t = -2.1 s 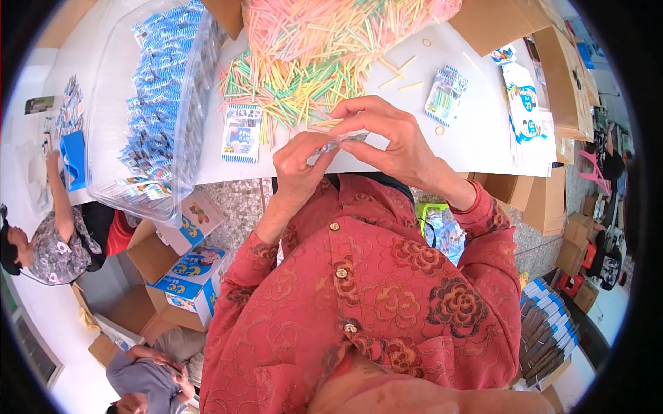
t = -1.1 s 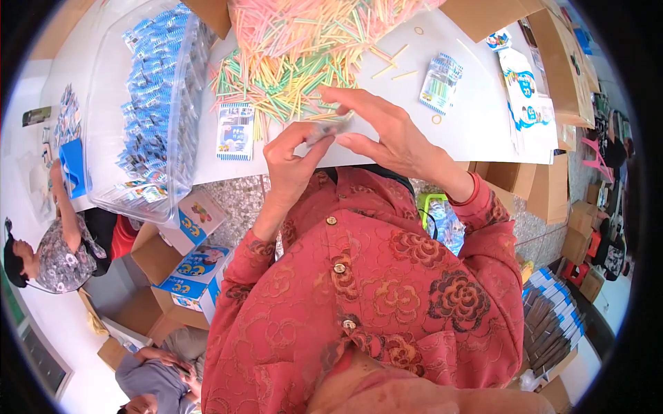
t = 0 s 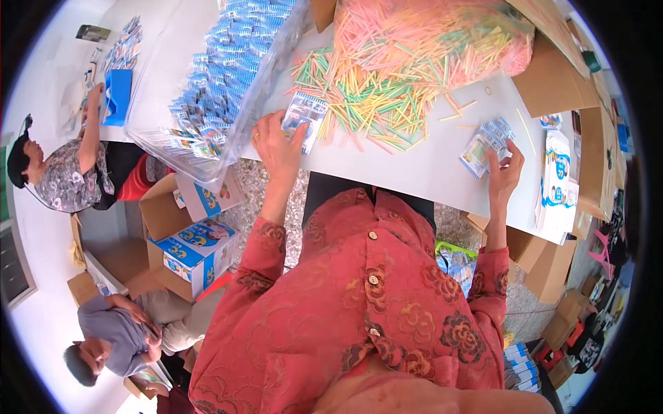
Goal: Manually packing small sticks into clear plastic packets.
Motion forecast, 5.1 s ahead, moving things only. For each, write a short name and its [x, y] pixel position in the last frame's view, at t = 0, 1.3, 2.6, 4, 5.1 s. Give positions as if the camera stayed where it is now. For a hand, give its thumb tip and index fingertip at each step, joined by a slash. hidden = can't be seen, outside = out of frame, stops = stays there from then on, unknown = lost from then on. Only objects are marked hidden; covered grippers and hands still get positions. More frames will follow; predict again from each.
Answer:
clear packet with blue striped edges: [305, 120] [288, 121] [344, 143] [340, 168] [361, 161]
left hand: [302, 129]/[282, 113] [294, 122]/[281, 123] [335, 153]/[329, 147] [340, 176]/[327, 178] [357, 170]/[348, 170]
right hand: [491, 151]/[504, 142] [376, 156]/[366, 147] [348, 137]/[351, 127] [404, 151]/[399, 123] [391, 132]/[384, 120]

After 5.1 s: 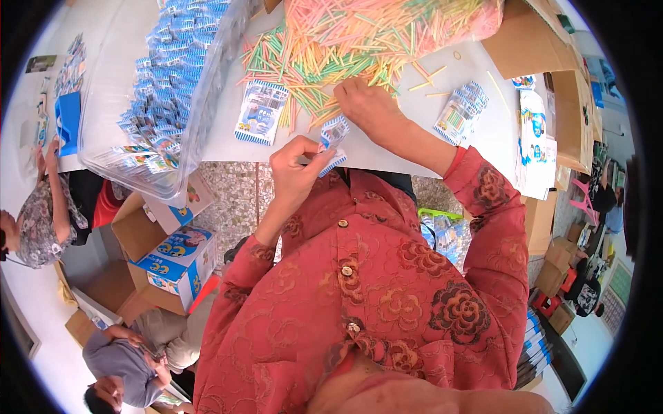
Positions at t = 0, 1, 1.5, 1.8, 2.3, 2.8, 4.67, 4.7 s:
clear packet with blue striped edges: [331, 145] [335, 120] [305, 152] [320, 159] [340, 170] [374, 149] [313, 145] [316, 144]
left hand: [327, 153]/[318, 155] [331, 129]/[321, 132] [309, 156]/[302, 155] [320, 163]/[314, 165] [339, 170]/[330, 177] [369, 161]/[358, 158] [311, 154]/[305, 158] [313, 153]/[307, 157]
right hand: [358, 107]/[348, 96] [354, 102]/[347, 90] [367, 130]/[355, 114] [354, 154]/[349, 148] [355, 97]/[345, 80] [361, 78]/[359, 75] [390, 77]/[388, 70] [389, 80]/[388, 72]

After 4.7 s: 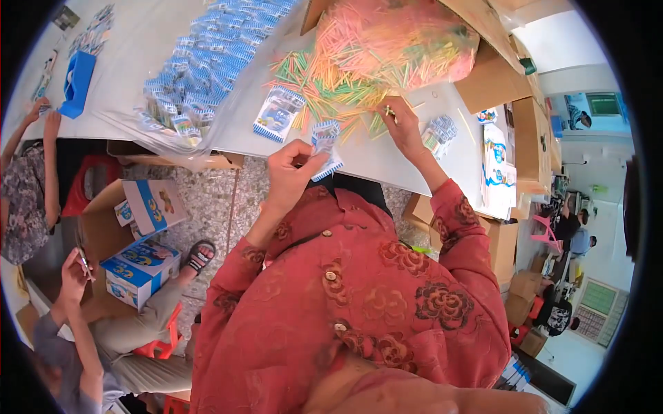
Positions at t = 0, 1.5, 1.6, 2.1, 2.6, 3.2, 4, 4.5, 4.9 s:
clear packet with blue striped edges: [325, 149] [357, 136] [357, 136] [363, 134] [367, 120] [358, 106] [346, 108] [364, 115] [348, 110]
bunch of pastel sticks: [390, 112] [393, 111] [392, 109] [385, 112] [373, 107] hidden hidden hidden hidden
left hand: [322, 156]/[315, 160] [354, 143]/[345, 142] [354, 143]/[345, 141] [355, 140]/[347, 137] [356, 124]/[351, 120] [349, 110]/[354, 107] [344, 126]/[342, 118] [357, 133]/[346, 130] [341, 131]/[334, 128]
right hand: [382, 111]/[382, 104] [383, 109]/[386, 105] [382, 108]/[386, 106] [376, 115]/[378, 109] [381, 91]/[370, 87] [378, 94]/[368, 76] [372, 105]/[368, 83] [364, 114]/[363, 107] [350, 114]/[352, 108]

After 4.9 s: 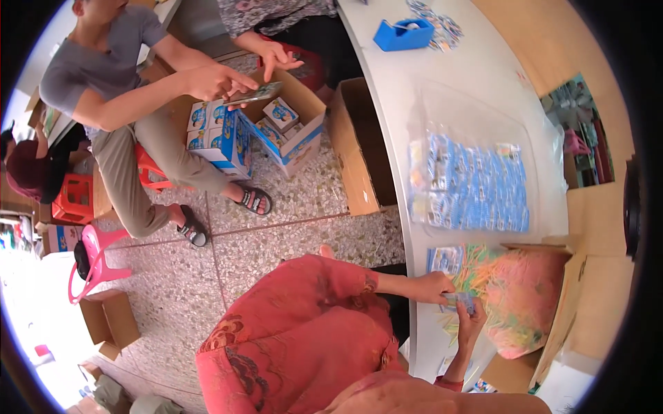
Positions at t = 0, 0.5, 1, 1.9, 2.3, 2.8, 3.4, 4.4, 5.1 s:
clear packet with blue striped edges: [459, 301] [458, 294] [456, 294] [460, 293] [460, 294] [458, 290] [456, 291] [457, 294] [457, 284]
small bunch of pink and yellow sticks: hidden hidden hidden hidden hidden hidden hidden [455, 318] [499, 280]
left hand: [441, 303]/[441, 297] [441, 292]/[443, 288] [441, 294]/[446, 289] [443, 294]/[444, 287] [442, 294]/[444, 288] [443, 291]/[444, 285] stops
right hand: [458, 305]/[461, 303] [452, 295]/[454, 292] [452, 295]/[454, 294] [456, 294]/[459, 297] [458, 300]/[462, 293] [449, 311]/[452, 298] [452, 307]/[452, 300] [456, 310]/[457, 306] [499, 277]/[498, 280]

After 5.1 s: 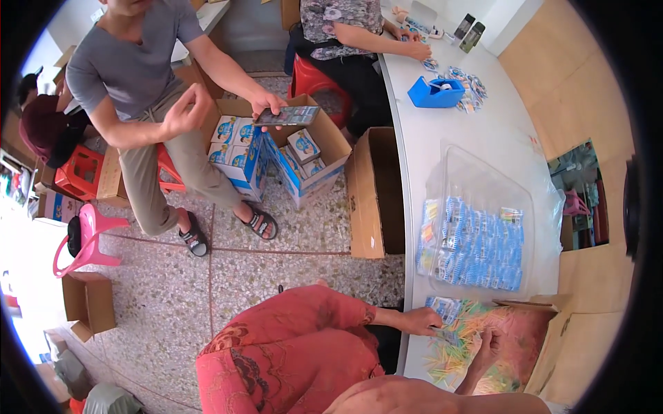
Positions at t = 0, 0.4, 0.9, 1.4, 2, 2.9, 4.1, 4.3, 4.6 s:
clear packet with blue striped edges: [448, 334] [446, 336] [449, 332] [449, 369] [448, 374] [457, 383] [460, 353] [454, 359] [449, 375]
small bunch of pink and yellow sticks: [487, 333] [479, 341] [473, 360] [463, 383] [463, 390] [454, 385] hidden hidden hidden
left hand: [430, 336]/[433, 330] [429, 335]/[431, 328] [434, 331]/[433, 328] [433, 361]/[437, 357] [433, 360]/[436, 358] [430, 362]/[439, 363] [433, 349]/[435, 344] [430, 353]/[433, 348] [424, 366]/[431, 363]
right hand: [488, 331]/[486, 334] [480, 338]/[479, 342] [485, 353]/[484, 353] [462, 385]/[467, 382] [461, 391]/[466, 389] [451, 384]/[455, 384] [480, 369]/[483, 355] [453, 370]/[461, 359] [435, 376]/[442, 372]

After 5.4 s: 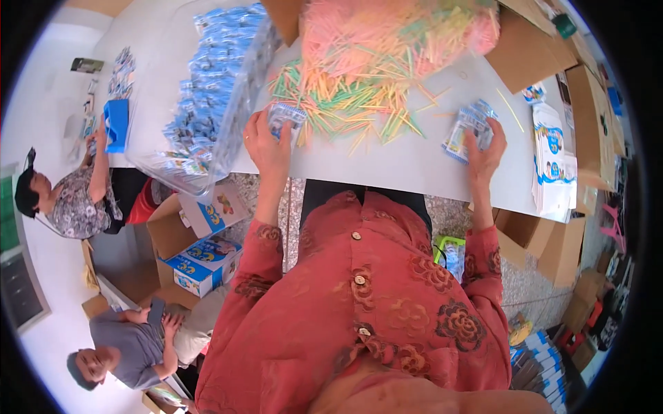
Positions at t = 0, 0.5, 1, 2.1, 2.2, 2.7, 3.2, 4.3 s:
clear packet with blue striped edges: [285, 122] [284, 123] [279, 122] [326, 149] [329, 150] [337, 155] [340, 161] [357, 168]
left hand: [287, 125]/[269, 112] [284, 129]/[267, 121] [273, 124]/[268, 124] [329, 153]/[323, 155] [332, 153]/[325, 156] [341, 157]/[332, 159] [342, 161]/[335, 163] [355, 173]/[352, 171]
right hand: [469, 132]/[487, 121] [414, 132]/[413, 118] [294, 116]/[287, 96] [332, 137]/[324, 120] [339, 138]/[330, 115] [355, 144]/[352, 131] [360, 166]/[353, 159] [375, 169]/[369, 157]

